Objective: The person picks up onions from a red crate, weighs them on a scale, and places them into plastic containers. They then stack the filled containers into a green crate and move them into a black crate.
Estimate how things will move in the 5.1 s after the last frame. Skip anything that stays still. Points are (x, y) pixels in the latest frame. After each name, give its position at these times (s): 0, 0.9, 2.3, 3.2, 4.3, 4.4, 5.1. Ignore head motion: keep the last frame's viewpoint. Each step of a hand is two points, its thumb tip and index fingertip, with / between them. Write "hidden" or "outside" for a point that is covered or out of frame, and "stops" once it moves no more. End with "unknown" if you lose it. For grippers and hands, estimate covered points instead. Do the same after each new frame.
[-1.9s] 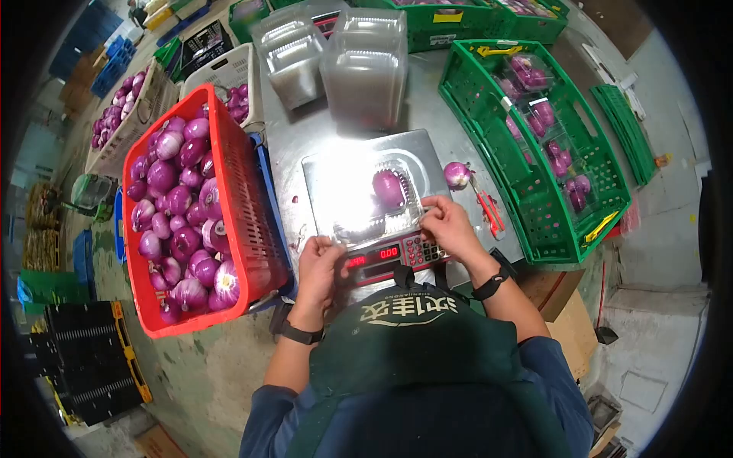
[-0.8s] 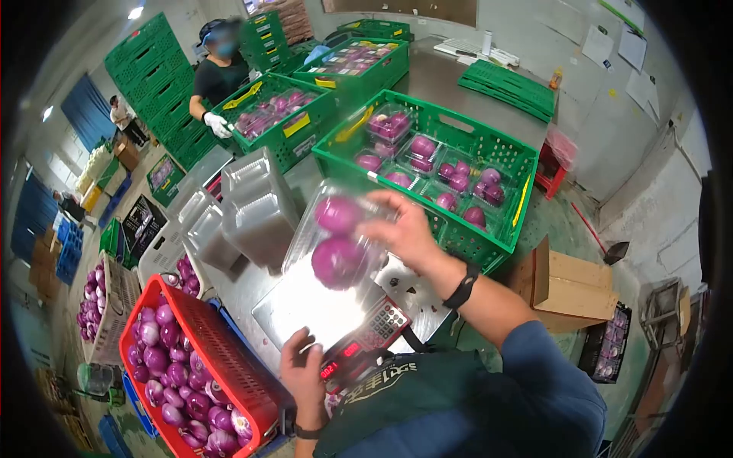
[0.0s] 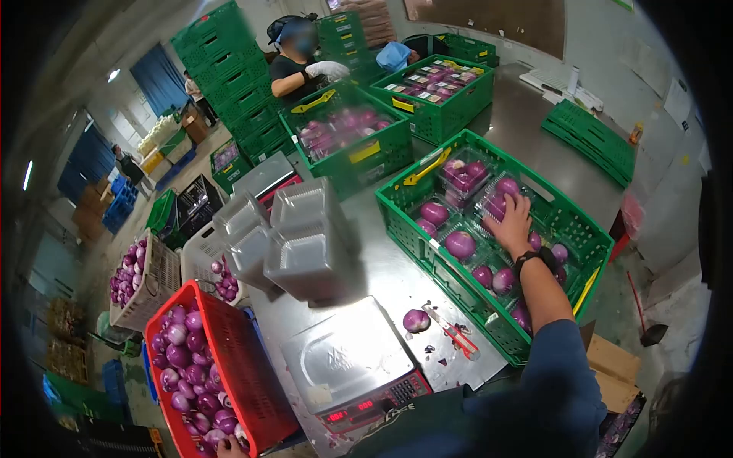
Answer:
clear plastic clamshell box: hidden (288, 264) (283, 390) (277, 400) (321, 368) (323, 365) (327, 376)
large red onion: hidden hidden (200, 418) (306, 377) (322, 375) stops
left hand: (231, 436)/(236, 444) (232, 439)/(236, 445) (202, 423)/(180, 416) (252, 439)/(232, 423) (296, 421)/(295, 415) (300, 420)/(300, 412) (306, 416)/(301, 417)
right hand: (492, 215)/(513, 191) (303, 269)/(307, 254) (308, 428)/(300, 412) (279, 413)/(277, 373) (325, 335)/(335, 320) (322, 332)/(335, 315) (366, 386)/(364, 375)

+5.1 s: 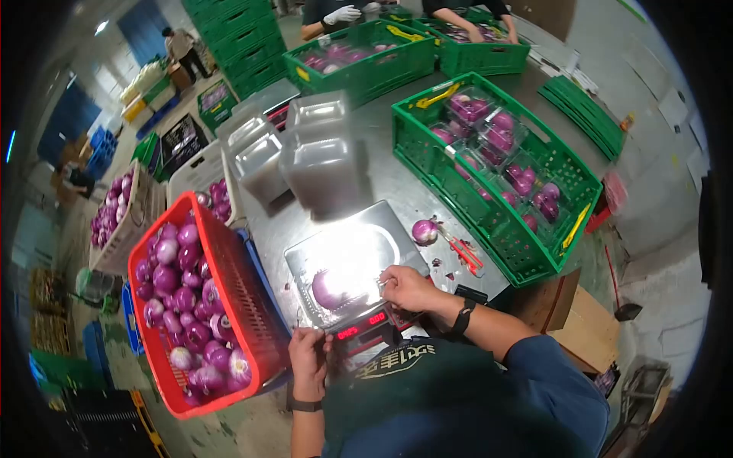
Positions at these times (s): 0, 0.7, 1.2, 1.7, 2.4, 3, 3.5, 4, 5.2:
clear plastic clamshell box: (341, 281) (338, 280) (338, 280) (342, 283) (545, 411) outside outside outside hidden
large red onion: (332, 287) (332, 287) (332, 287) (333, 278) (520, 413) outside outside outside hidden
small pale onion: hidden hidden hidden hidden (468, 325) outside hidden hidden hidden
left hand: (318, 328)/(312, 331) outside outside (302, 291)/(307, 285) (496, 410)/(499, 395) outside/(537, 457) outside/(521, 453) outside/(510, 453) (405, 406)/(404, 396)
right hand: (383, 290)/(379, 280) (412, 278)/(409, 271) (401, 282)/(400, 268) (372, 291)/(380, 278) (529, 430)/(558, 403) outside outside outside (508, 382)/(518, 372)

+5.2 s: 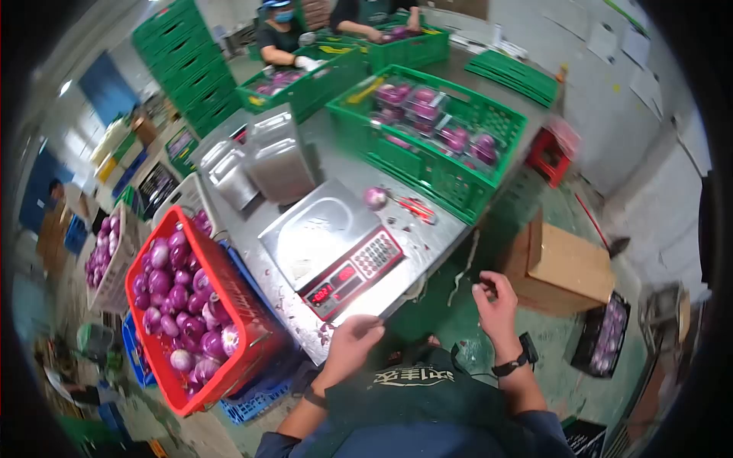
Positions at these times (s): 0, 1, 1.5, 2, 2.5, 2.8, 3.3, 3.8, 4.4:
clear plastic clamshell box: hidden (271, 151) (311, 236) (315, 242) stops
red onion: hidden hidden (193, 328) (184, 300) (263, 243) (281, 231) (288, 221) (313, 210) (318, 210)
red onion: hidden hidden hidden hidden hidden hidden (143, 321) (146, 314) (155, 267)
left hand: (379, 329)/(377, 322) (189, 366)/(186, 370) (201, 328)/(182, 326) (170, 294)/(180, 288) (177, 291)/(162, 299) (173, 291)/(167, 296) (135, 305)/(130, 304) (143, 299)/(133, 297) (144, 279)/(165, 261)
right hand: (477, 288)/(483, 276) (271, 160)/(277, 155) (311, 237)/(310, 225) (218, 306)/(196, 267) (253, 260)/(253, 228) (268, 244)/(273, 214) (276, 234)/(281, 203) (299, 222)/(307, 192) (314, 229)/(311, 192)

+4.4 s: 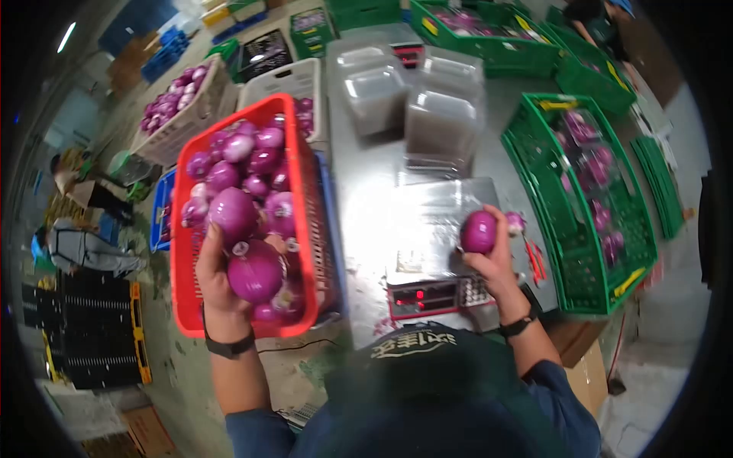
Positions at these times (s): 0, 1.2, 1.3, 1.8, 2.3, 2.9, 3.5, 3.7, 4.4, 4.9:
clear plastic clamshell box: (429, 235) (429, 235) (429, 235) (429, 235) (429, 235) (429, 235) (429, 235) (435, 234) (438, 248) (441, 240)
red onion: (479, 232) hidden hidden (508, 228) (435, 238) (467, 261) (469, 266) (471, 266) hidden hidden
red onion: (233, 214) (454, 213) (475, 212) (452, 243) (445, 241) (435, 238) (439, 239) (439, 239) (439, 239) (438, 231)
red onion: (257, 271) (453, 253) (466, 251) hidden hidden (439, 266) (441, 261) (434, 265) (426, 266) (431, 260)
left hand: (206, 225)/(251, 206) (480, 222)/(452, 191) (482, 221)/(457, 193) (462, 266)/(456, 234) (457, 289)/(453, 273) (443, 265)/(439, 234) (441, 266)/(447, 245) (434, 270)/(428, 249) (409, 294)/(404, 290) (393, 271)/(383, 263)
right hand: (466, 255)/(485, 207) (458, 245)/(477, 189) (471, 236)/(489, 188) (508, 234)/(512, 216) (436, 254)/(444, 223) (467, 271)/(472, 249) (474, 277)/(475, 250) (477, 233)/(483, 210) (487, 279)/(485, 245) (495, 249)/(497, 237)

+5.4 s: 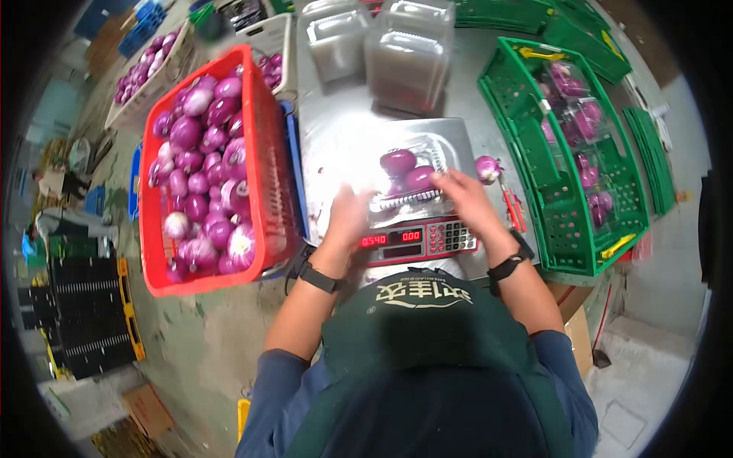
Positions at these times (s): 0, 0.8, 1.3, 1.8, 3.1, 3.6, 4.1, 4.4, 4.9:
clear plastic clamshell box: (401, 175) (605, 142) (605, 154) (605, 161) (600, 166) stops
red onion: (421, 179) (615, 166) hidden hidden hidden hidden hidden hidden hidden
red onion: (397, 161) (605, 128) hidden hidden hidden hidden hidden hidden hidden
red onion: (395, 192) (597, 157) hidden hidden hidden hidden hidden hidden hidden
clear plastic clamshell box: hidden hidden hidden hidden (406, 44) (399, 168) (389, 174) stops
pale purple onion: (176, 226) (176, 226) (176, 226) (176, 226) (176, 226) (182, 225) (193, 199) (303, 174) (370, 192)
left hand: (372, 182)/(355, 175) (356, 207)/(346, 175) unknown
right hand: (433, 178)/(433, 174) (633, 158)/(636, 153) unknown

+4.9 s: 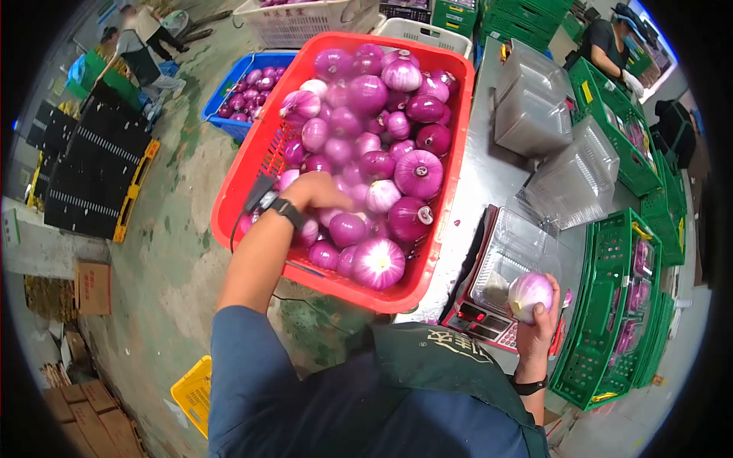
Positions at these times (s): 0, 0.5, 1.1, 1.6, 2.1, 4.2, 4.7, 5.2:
clear plastic clamshell box: (513, 266) (513, 266) (513, 266) (513, 266) (516, 270) hidden (639, 391) (641, 394)
pale purple onion: (530, 295) (554, 292) (534, 286) (531, 285) (530, 283) hidden (644, 391) (646, 393)
red onion: (332, 208) (384, 206) (517, 293) (514, 288) (511, 287) hidden (637, 391) (638, 395)
left hand: (350, 209)/(326, 198) (378, 245)/(391, 159) (526, 309)/(537, 289) (522, 303)/(535, 273) (488, 301)/(481, 288) unknown
right hand: (540, 306)/(546, 274) (556, 312)/(571, 274) (538, 308)/(563, 282) (537, 304)/(563, 281) (563, 249)/(565, 241) unknown

